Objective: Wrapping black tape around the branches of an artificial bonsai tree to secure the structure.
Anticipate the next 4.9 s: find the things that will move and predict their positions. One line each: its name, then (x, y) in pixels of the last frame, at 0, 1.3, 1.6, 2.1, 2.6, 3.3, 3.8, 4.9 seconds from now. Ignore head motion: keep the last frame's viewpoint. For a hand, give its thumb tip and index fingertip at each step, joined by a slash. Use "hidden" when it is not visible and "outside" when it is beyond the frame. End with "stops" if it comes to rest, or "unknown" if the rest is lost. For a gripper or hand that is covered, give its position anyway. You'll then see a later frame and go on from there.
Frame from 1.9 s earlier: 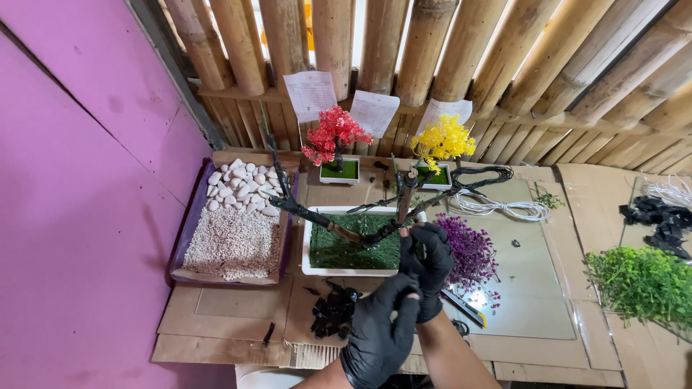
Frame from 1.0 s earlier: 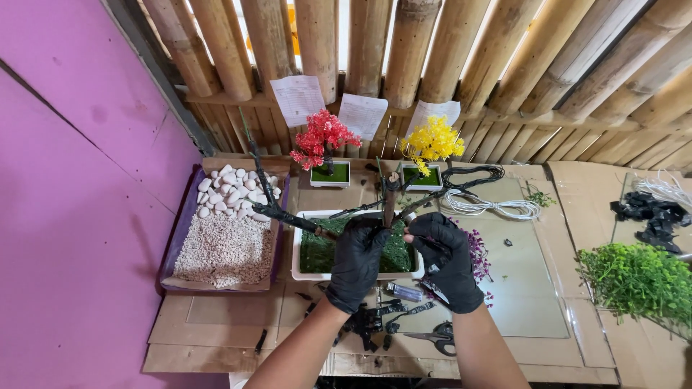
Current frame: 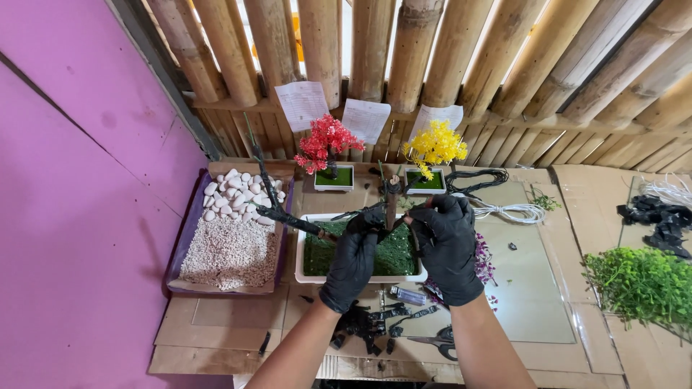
black tape strip: (397, 221) (382, 205) (381, 206) (377, 216) (372, 226) (372, 243) (366, 245) (361, 248)
left hand: (379, 224)/(383, 214) (386, 224)/(390, 210) (386, 215)/(388, 206) (374, 213)/(371, 205) (368, 217)/(358, 221) (362, 236)/(359, 232) (360, 250)/(359, 247) (324, 253)/(336, 242)
right hand: (408, 216)/(408, 215) (380, 195)/(380, 178) (374, 190)/(371, 178) (415, 145)/(419, 136) (414, 224)/(412, 218) (394, 262)/(388, 256) (380, 254)/(375, 243) (388, 249)/(387, 251)

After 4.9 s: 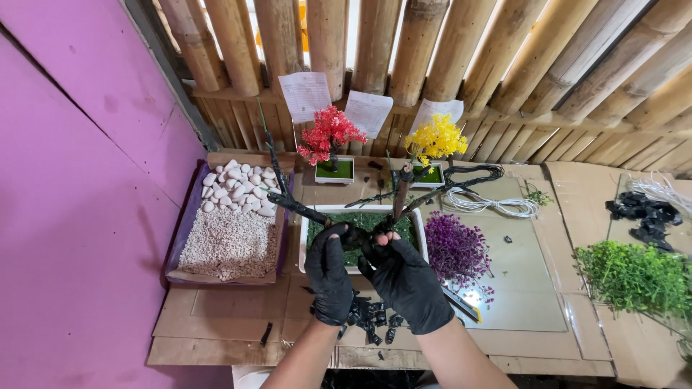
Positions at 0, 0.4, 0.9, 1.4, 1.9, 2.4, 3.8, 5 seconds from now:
black tape strip: (368, 236) (380, 230) (405, 226) (424, 212) (413, 203) (407, 213) (392, 184) (382, 208)
left hand: (332, 240)/(344, 229) (356, 224)/(365, 213) (397, 217)/(395, 206) (402, 212)/(398, 207) (402, 212)/(398, 210) (399, 213)/(397, 208) (395, 201)/(387, 181) (387, 219)/(378, 202)
right hand: (394, 237)/(393, 238) (407, 235)/(410, 241) (429, 230)/(425, 230) (475, 216)/(467, 213) (409, 210)/(416, 200) (419, 217)/(420, 215) (407, 157)/(414, 153) (407, 211)/(409, 193)

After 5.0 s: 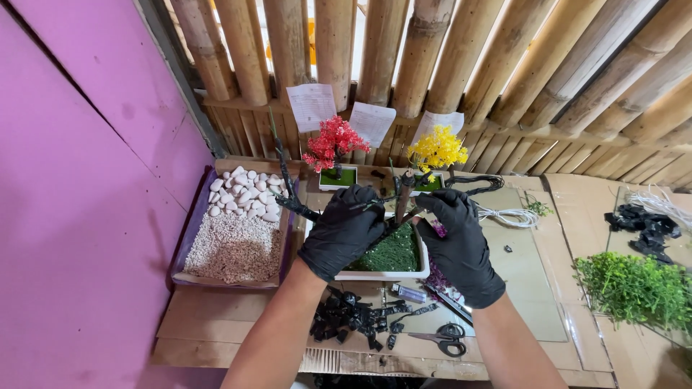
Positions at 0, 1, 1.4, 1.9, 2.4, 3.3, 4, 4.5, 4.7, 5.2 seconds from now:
black tape strip: (387, 216) (391, 236) (392, 243) (395, 237) (392, 232) (415, 231) (421, 233) (418, 233) (419, 234) (418, 219)
left hand: (392, 226)/(383, 210) (386, 228)/(385, 230) (388, 241)/(388, 240) (392, 249)/(388, 252) (384, 222)/(384, 218) (399, 221)/(398, 209) (399, 217)/(397, 207) (400, 218)/(398, 208) (399, 219)/(398, 208) (390, 219)/(395, 209)
right hand: (412, 218)/(414, 201) (394, 253)/(395, 239) (391, 257)/(396, 240) (399, 236)/(384, 237) (401, 236)/(400, 238) (435, 244)/(433, 246) (421, 240)/(438, 234) (426, 243)/(433, 238) (431, 239)/(437, 235) (432, 216)/(436, 215)

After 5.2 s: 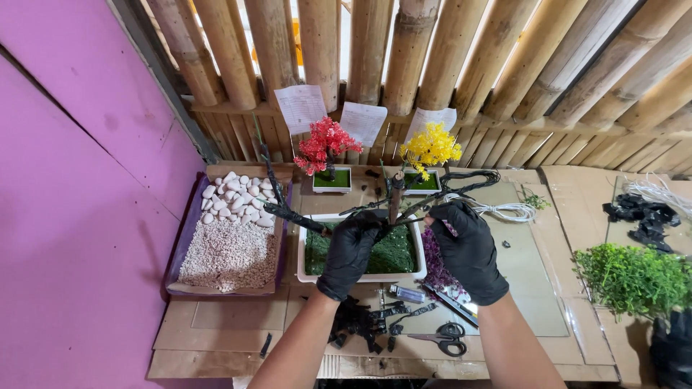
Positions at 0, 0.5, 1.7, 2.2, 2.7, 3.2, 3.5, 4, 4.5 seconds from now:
black tape strip: (409, 220) (402, 197) (390, 189) (388, 200) (382, 216) (378, 218) (373, 215) (371, 215) (370, 220)
left hand: (380, 221)/(385, 210) (381, 211)/(386, 195) (376, 202)/(382, 190) (385, 224)/(382, 185) (378, 224)/(376, 197) (372, 217)/(373, 205) (363, 217)/(362, 204) (359, 213)/(365, 210) (364, 216)/(369, 214)
right hand: (423, 217)/(426, 215) (406, 194)/(413, 193) (389, 194)/(391, 181) (389, 198)/(397, 178) (408, 225)/(408, 218) (400, 251)/(398, 245) (395, 264)/(392, 255) (385, 271)/(380, 262) (375, 235)/(370, 232)

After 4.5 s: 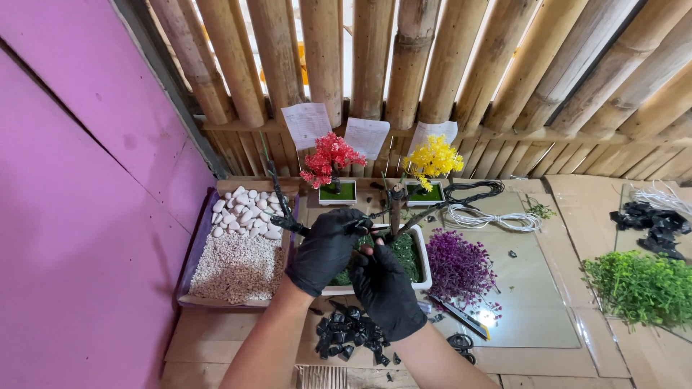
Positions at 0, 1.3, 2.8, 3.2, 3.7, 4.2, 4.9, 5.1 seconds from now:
black tape strip: (374, 230) (370, 230) (389, 241) (386, 240) (395, 239) (402, 233) stops
left hand: (369, 226)/(373, 224) (360, 235)/(364, 229) (391, 252)/(388, 257) (384, 252)/(383, 255) (388, 230)/(392, 223) stops
right hand: (379, 245)/(375, 242) (375, 233)/(371, 235) (388, 245)/(399, 236) (389, 242)/(393, 242) (399, 245)/(407, 245) (410, 239)/(417, 235) (398, 231)/(400, 222) (400, 233)/(403, 226)

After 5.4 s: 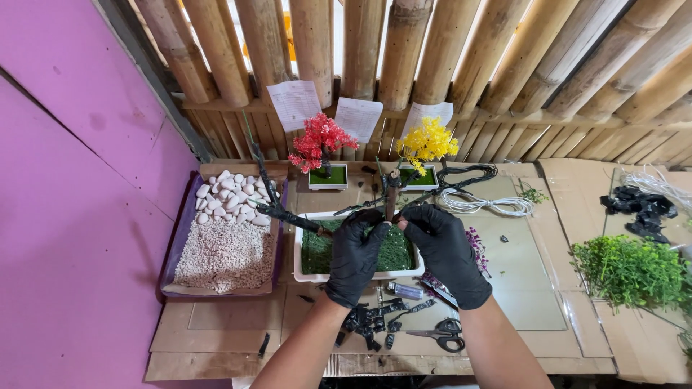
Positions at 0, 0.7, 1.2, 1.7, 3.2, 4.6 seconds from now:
lavender lighter: (405, 290) (405, 290) (405, 288) (425, 290) (411, 219) (445, 270)
left hand: (385, 217)/(386, 209) (391, 219)/(385, 209) (389, 220)/(386, 212) (388, 219)/(375, 198) (397, 216)/(366, 191) (396, 215)/(380, 200)
right hand: (397, 224)/(399, 216) (413, 219)/(414, 215) (410, 297)/(402, 279) (424, 293)/(422, 282) (399, 229)/(409, 214) (447, 270)/(434, 248)

